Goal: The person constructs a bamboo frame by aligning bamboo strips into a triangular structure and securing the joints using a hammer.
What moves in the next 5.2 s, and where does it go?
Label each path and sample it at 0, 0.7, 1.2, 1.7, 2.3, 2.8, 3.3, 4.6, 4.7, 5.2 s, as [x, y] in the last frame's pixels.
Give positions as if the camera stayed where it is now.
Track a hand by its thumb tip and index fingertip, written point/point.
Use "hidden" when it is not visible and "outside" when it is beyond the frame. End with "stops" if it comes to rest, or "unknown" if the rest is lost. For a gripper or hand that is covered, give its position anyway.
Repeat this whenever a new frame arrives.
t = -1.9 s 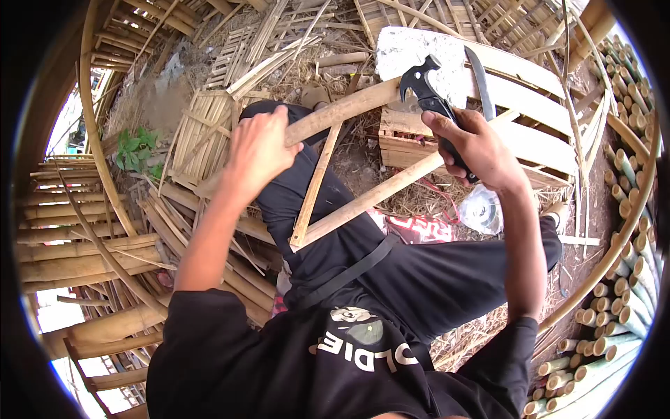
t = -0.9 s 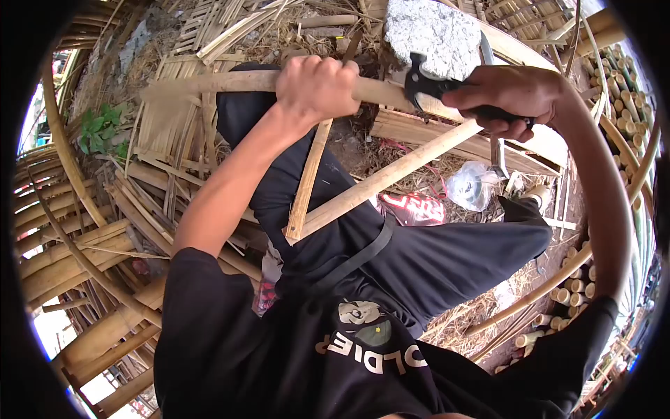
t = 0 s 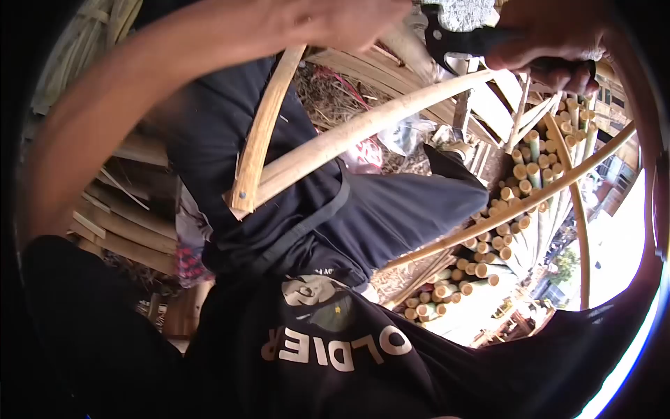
black claw hammer: [486, 42] [513, 43] [508, 99] [484, 141] [447, 131] [437, 129] [406, 172] [367, 155] [366, 158] [417, 140]
single bamboo strip: [403, 44] outside outside outside [278, 13] [274, 21] outside [245, 5] [245, 4] outside
left hand: [337, 23]/[325, 16] outside [455, 30]/outside [341, 40]/[369, 34] [309, 55]/[340, 49] [325, 65]/[328, 48] [314, 73]/[298, 59] [305, 12]/[269, 16] [313, 13]/[274, 14] [291, 13]/outside
right hand: [495, 62]/[544, 72] [522, 53]/[471, 86] [522, 93]/[510, 155] [497, 152]/[452, 192] [454, 146]/[426, 178] [449, 146]/[415, 159] [418, 196]/[440, 191] [356, 178]/[368, 178] [352, 181]/[363, 176] [413, 155]/[434, 148]

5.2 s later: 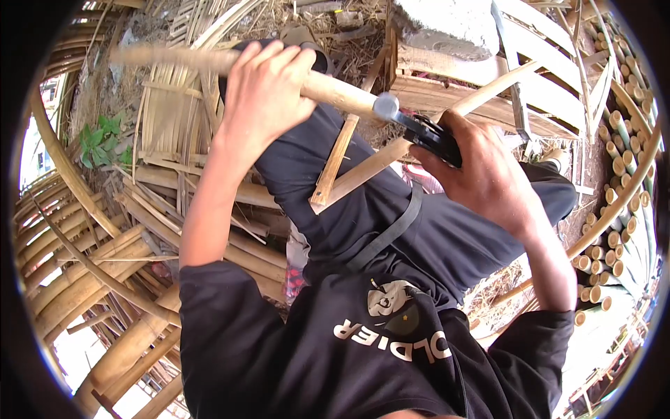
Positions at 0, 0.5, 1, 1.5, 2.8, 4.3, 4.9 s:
black claw hammer: [427, 134] [416, 172] [410, 135] [398, 155] [387, 126] [530, 149] [519, 137]
single bamboo strip: [267, 71] [271, 154] [265, 153] [260, 157] [244, 164] [393, 144] [333, 119]
left hand: [316, 77]/[297, 75] [333, 163]/[297, 141] [239, 135]/[224, 147] [250, 148]/[221, 157] [239, 147]/[224, 163] [399, 167]/[376, 172] [340, 127]/[307, 133]
right hand: [424, 146]/[449, 137] [443, 188]/[451, 174] [435, 134]/[444, 130] [415, 154]/[425, 145] [385, 131]/[395, 120] [510, 154]/[517, 149] [503, 174]/[518, 180]

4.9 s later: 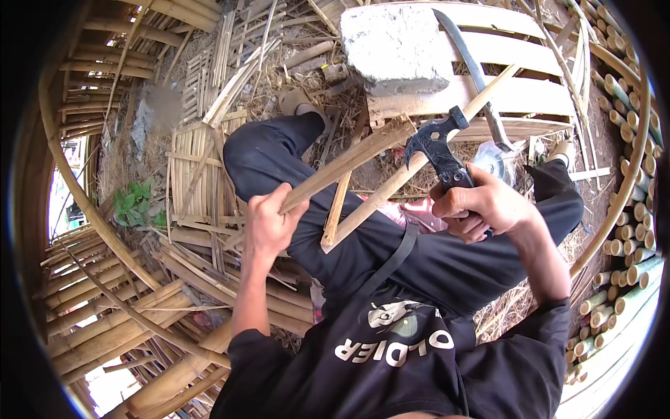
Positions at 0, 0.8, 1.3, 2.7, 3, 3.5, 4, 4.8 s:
black claw hammer: [450, 171] [475, 178] [507, 206] [535, 139] [560, 119] [539, 115] [549, 113] [497, 122]
single bamboo strip: [309, 189] [312, 182] [316, 189] [271, 105] [262, 112] [279, 87] [327, 71] [314, 57]
left hand: [313, 195]/[292, 202] [309, 192]/[293, 188] [313, 186]/[299, 184] [277, 103]/[264, 105] [282, 104]/[262, 110] [297, 77]/[288, 105] [364, 64]/[336, 83] [323, 41]/[312, 63]
right hand: [438, 209]/[458, 210] [463, 223]/[471, 227] [520, 225]/[527, 220] [542, 143]/[548, 139] [551, 126]/[562, 125] [535, 95]/[530, 112] [542, 97]/[538, 115] [471, 113]/[480, 127]

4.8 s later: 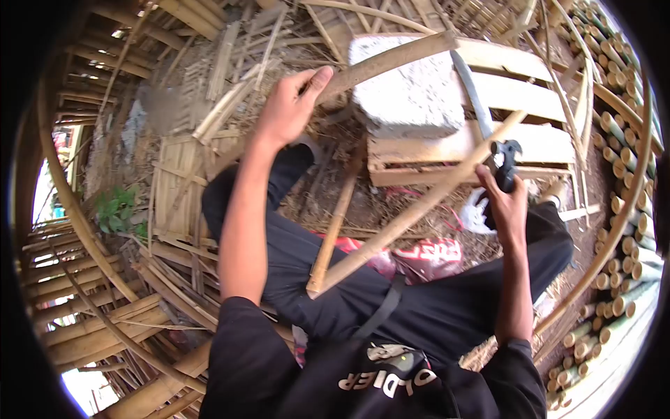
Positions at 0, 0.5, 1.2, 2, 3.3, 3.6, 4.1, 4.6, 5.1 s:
black claw hammer: [504, 178] [500, 168] [503, 169] [497, 169] [488, 174] [498, 120] [558, 172] [527, 164] [529, 158]
single bamboo strip: [319, 92] [293, 63] [326, 87] [349, 120] [273, 110] [222, 83] [275, 101] [403, 62] [457, 7]
V-shaped joined bamboo frame: [424, 206] [424, 206] [424, 206] [424, 206] [408, 203] [420, 150] [535, 178] [501, 171] [515, 147]
left hand: [332, 75]/[316, 97] [293, 57]/[295, 80] [358, 87]/[331, 90] [370, 126]/[337, 121] [298, 111]/[283, 102] [262, 86]/[238, 86] [347, 83]/[283, 68] [486, 79]/[444, 44] [529, 41]/[492, 11]
right hand: [479, 168]/[485, 181] [479, 164]/[486, 184] [484, 164]/[488, 181] [477, 164]/[483, 183] [472, 146]/[464, 135] [476, 102]/[469, 95] [554, 149]/[549, 141] [517, 147]/[517, 138] [514, 144]/[514, 137]

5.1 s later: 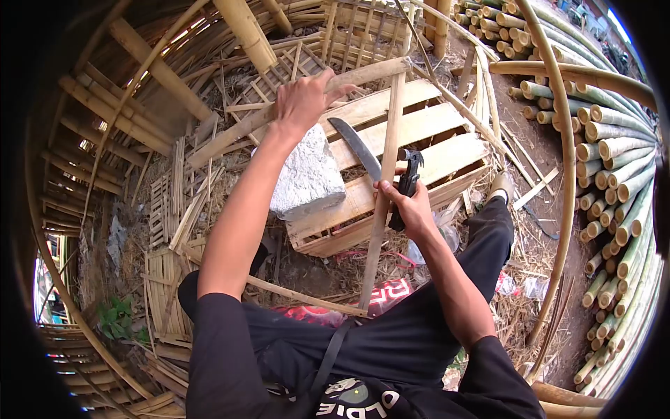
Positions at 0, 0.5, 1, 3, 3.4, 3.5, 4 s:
black claw hammer: [407, 184] [380, 171] [304, 223] hidden [290, 262] [290, 265] [319, 175]
single bamboo strip: [293, 102] [232, 91] [114, 193] hidden [259, 173] [225, 184] [225, 178]
V-shaped joined bamboo frame: [386, 183] [352, 193] [271, 277] hidden [272, 288] [274, 279] [266, 305]
left hand: [355, 91]/[326, 82] [287, 73]/[263, 69] [207, 113]/[196, 115] unknown
right hand: [384, 182]/[389, 174] [353, 166]/[354, 157] [276, 231]/[273, 229] unknown

